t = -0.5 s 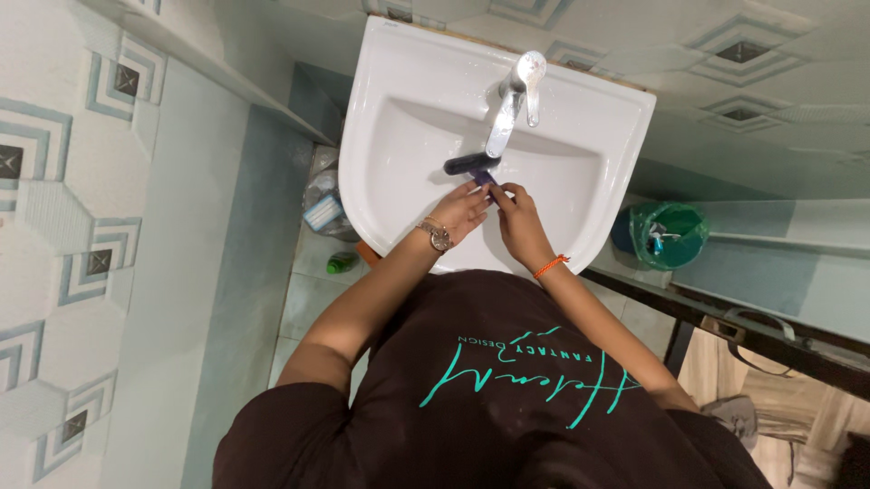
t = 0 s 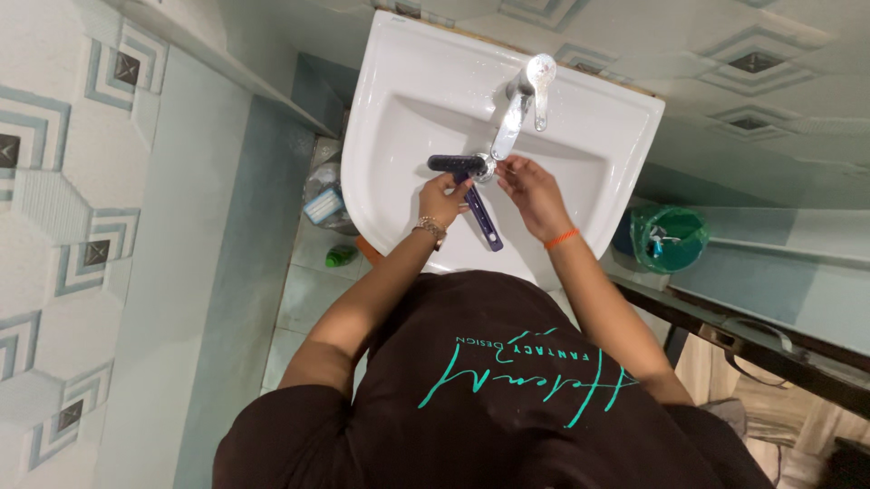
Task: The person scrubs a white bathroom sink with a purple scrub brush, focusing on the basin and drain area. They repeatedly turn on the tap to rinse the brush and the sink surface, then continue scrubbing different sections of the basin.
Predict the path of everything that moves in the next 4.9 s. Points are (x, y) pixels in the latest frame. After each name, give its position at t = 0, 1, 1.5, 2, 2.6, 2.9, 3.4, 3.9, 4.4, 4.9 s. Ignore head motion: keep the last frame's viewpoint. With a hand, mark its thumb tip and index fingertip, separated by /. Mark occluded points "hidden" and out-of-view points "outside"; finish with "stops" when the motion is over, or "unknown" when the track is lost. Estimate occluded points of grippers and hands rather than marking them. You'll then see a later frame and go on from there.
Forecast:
purple scrub brush with dark bristles: (469, 190) (476, 187) (469, 184) (486, 179) (477, 180) (472, 180) (475, 182) (480, 184) (477, 183) (461, 183)
right hand: (516, 165)/(505, 164) (531, 135)/(513, 138) (507, 125)/(495, 128) (589, 50)/(562, 53) (566, 72)/(548, 70) (514, 112)/(503, 117) (541, 118)/(525, 123) (661, 95)/(638, 102) (556, 159)/(535, 168) (515, 127)/(501, 130)

